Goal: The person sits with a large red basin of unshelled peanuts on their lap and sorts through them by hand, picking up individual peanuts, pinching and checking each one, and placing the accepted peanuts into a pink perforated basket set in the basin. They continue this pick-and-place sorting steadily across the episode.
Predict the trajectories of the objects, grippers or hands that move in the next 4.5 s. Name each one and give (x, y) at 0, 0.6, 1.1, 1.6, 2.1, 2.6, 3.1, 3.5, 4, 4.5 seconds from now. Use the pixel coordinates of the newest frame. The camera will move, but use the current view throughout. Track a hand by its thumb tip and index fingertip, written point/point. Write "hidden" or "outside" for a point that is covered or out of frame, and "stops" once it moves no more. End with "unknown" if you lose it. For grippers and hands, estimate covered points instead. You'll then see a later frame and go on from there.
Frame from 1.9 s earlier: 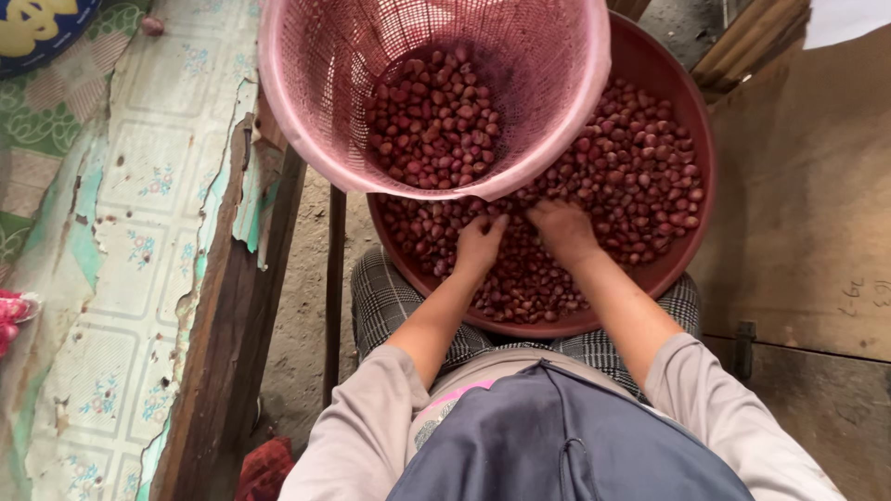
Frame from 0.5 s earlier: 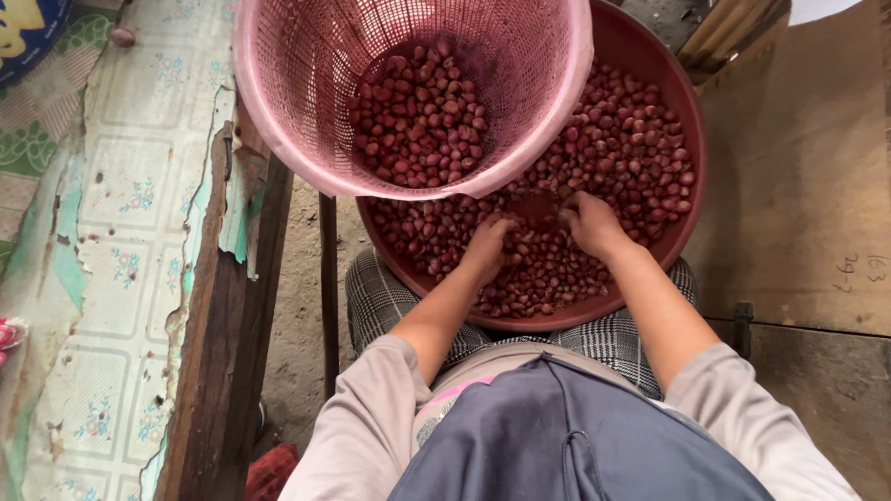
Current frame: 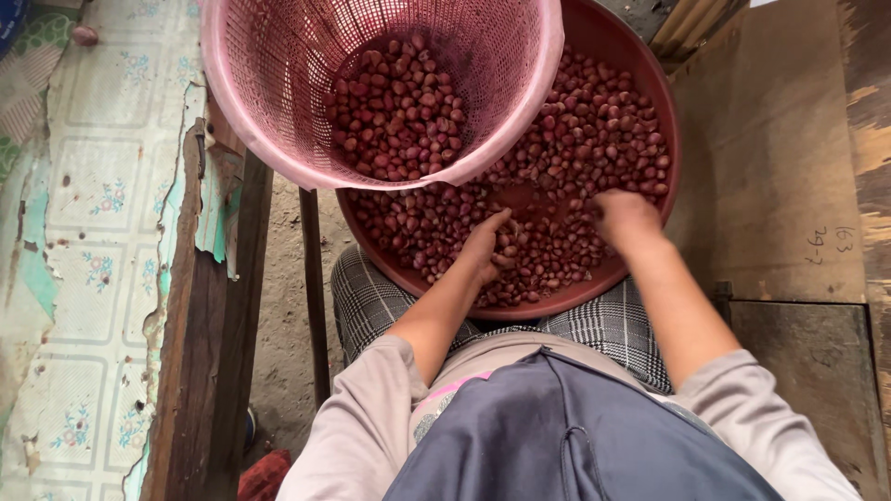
handful of red peanuts: (510, 244) (514, 242) (521, 240) (530, 246) hidden hidden hidden hidden hidden hidden
left hand: (505, 208)/(511, 226) (498, 203)/(522, 219) (515, 206)/(532, 218) (543, 209)/(551, 219) (512, 60)/outside (514, 203)/(515, 192) (525, 209)/(531, 196) (527, 201)/(524, 198) (543, 208)/(539, 209) (510, 211)/(515, 231)
right hand: (596, 222)/(594, 208) (571, 206)/(570, 193) (548, 239)/(546, 218) (558, 212)/(558, 201) (573, 150)/(573, 115) (558, 226)/(558, 213) (557, 232)/(554, 213) (636, 188)/(630, 188) (594, 216)/(586, 206) (553, 253)/(558, 240)

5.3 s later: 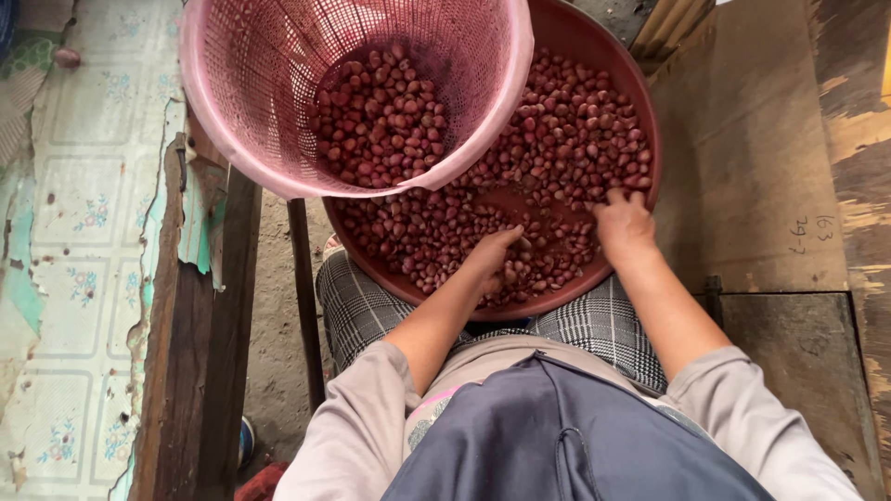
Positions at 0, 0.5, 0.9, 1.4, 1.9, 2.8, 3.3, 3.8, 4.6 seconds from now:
handful of red peanuts: (514, 267) (532, 261) (534, 263) (533, 255) (526, 257) (528, 254) (526, 248) (537, 180) hidden
left hand: (518, 226)/(524, 247) (526, 224)/(545, 238) (520, 216)/(538, 239) (526, 211)/(535, 220) (531, 207)/(531, 218) (542, 206)/(538, 221) (527, 199)/(527, 221) (521, 123)/(534, 118) (505, 216)/(515, 220)
right hand: (599, 214)/(588, 207) (552, 249)/(550, 229) (541, 234)/(536, 222) (542, 216)/(540, 208) (542, 217)/(539, 204) (755, 99)/(797, 23) (552, 230)/(548, 207) (534, 190)/(537, 143) (549, 221)/(552, 205)

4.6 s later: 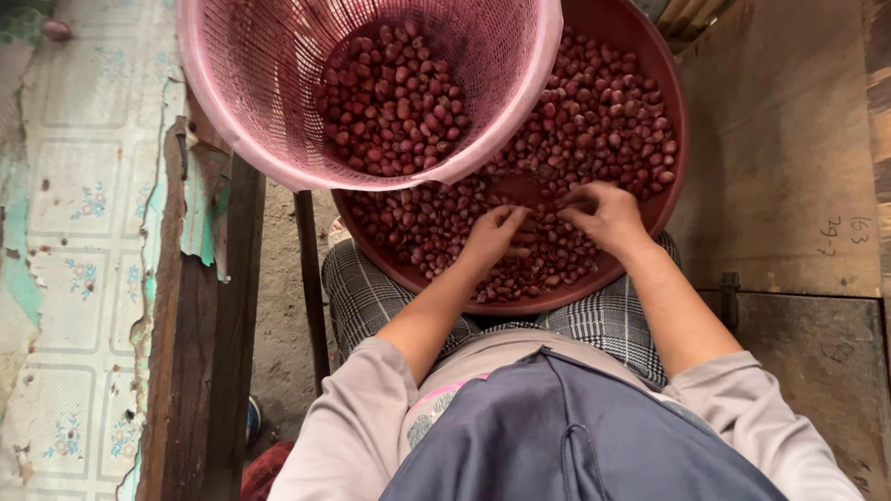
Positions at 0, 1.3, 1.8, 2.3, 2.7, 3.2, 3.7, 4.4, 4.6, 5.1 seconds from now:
handful of red peanuts: hidden hidden hidden (507, 247) (500, 240) (497, 233) (472, 234) hidden hidden hidden
left hand: (519, 207)/(529, 211) (526, 224)/(524, 226) (523, 218)/(526, 215) (502, 211)/(510, 231) (492, 209)/(504, 219) (485, 204)/(508, 208) (461, 195)/(469, 215) (487, 199)/(489, 194) (492, 192)/(489, 165) (514, 196)/(519, 182)
right hand: (566, 214)/(569, 197) (537, 213)/(532, 216) (532, 213)/(530, 216) (609, 206)/(612, 193) (589, 189)/(594, 178) (539, 203)/(543, 186) (531, 205)/(521, 184) (542, 187)/(546, 176) (567, 165)/(571, 163) (565, 189)/(578, 183)

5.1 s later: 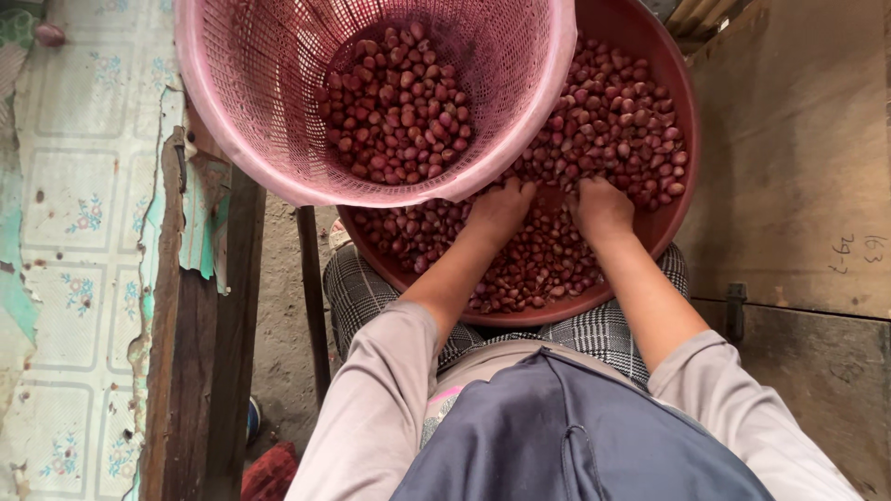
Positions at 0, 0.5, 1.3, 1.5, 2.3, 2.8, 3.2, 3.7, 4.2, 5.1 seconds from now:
handful of red peanuts: hidden hidden hidden hidden (510, 250) (504, 230) (505, 233) (499, 242) (496, 244) hidden
left hand: (519, 203)/(525, 189) (550, 204)/(544, 195) (556, 204)/(560, 175) (527, 203)/(529, 187) (506, 212)/(514, 227) (473, 197)/(518, 208) (478, 196)/(518, 212) (491, 204)/(503, 223) (490, 206)/(497, 225) (503, 177)/(509, 155)
right hand: (572, 197)/(585, 191) (560, 199)/(546, 200) (568, 167)/(564, 151) (561, 183)/(556, 172) (579, 189)/(576, 171) (559, 182)/(570, 175) (584, 173)/(583, 156) (560, 218)/(566, 202) (567, 167)/(562, 155) (584, 171)/(583, 169)

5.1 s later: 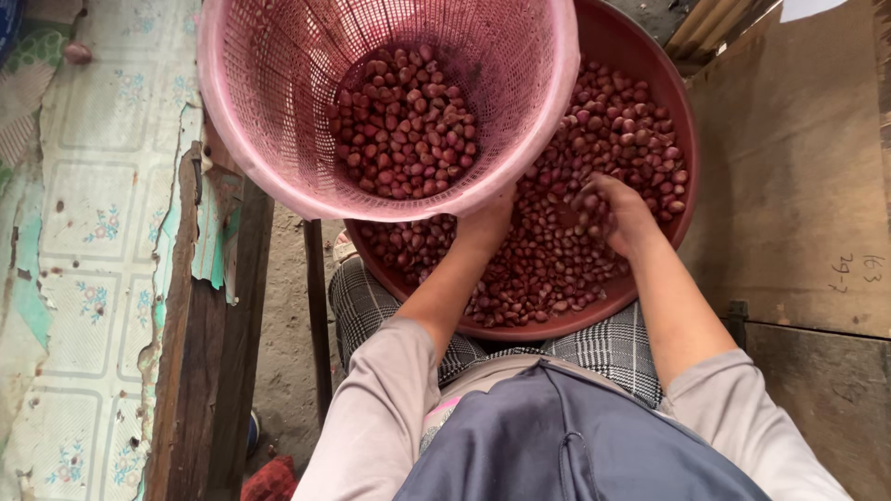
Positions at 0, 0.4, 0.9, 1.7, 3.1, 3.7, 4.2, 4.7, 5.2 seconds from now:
left hand: (507, 193)/(513, 172) (507, 200)/(508, 188) (489, 189)/(495, 192) (517, 201)/(508, 190) (559, 229)/(573, 203) (515, 221)/(521, 210) (542, 213)/(548, 200) (532, 176)/(531, 172) (542, 203)/(545, 200)
right hand: (586, 189)/(585, 186) (550, 185)/(546, 181) (574, 187)/(576, 174) (554, 199)/(568, 191) (690, 133)/(694, 112) (589, 219)/(591, 207) (569, 205)/(575, 200) (585, 201)/(584, 199) (584, 204)/(575, 200)

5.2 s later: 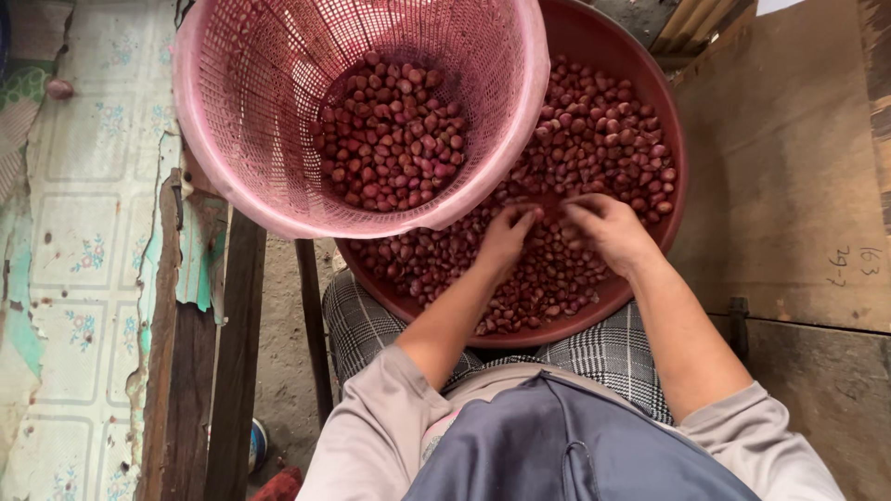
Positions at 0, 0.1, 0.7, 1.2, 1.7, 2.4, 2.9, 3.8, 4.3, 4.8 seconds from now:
handful of red peanuts: hidden (526, 245) hidden hidden (493, 239) (493, 242) (493, 244) (555, 229) hidden hidden
left hand: (531, 208)/(534, 205) (519, 215)/(537, 220) (497, 203)/(493, 195) (514, 176)/(511, 158) (496, 212)/(502, 213) (532, 247)/(531, 236) (499, 209)/(499, 211) (530, 189)/(538, 190) (537, 254)/(537, 229) (489, 250)/(493, 242)
right hand: (571, 207)/(563, 203) (557, 205)/(560, 189) (557, 177)/(555, 169) (535, 212)/(534, 199) (534, 200)/(548, 191) (571, 207)/(573, 198) (559, 206)/(567, 193) (550, 178)/(537, 177) (600, 178)/(596, 159) (569, 222)/(566, 203)

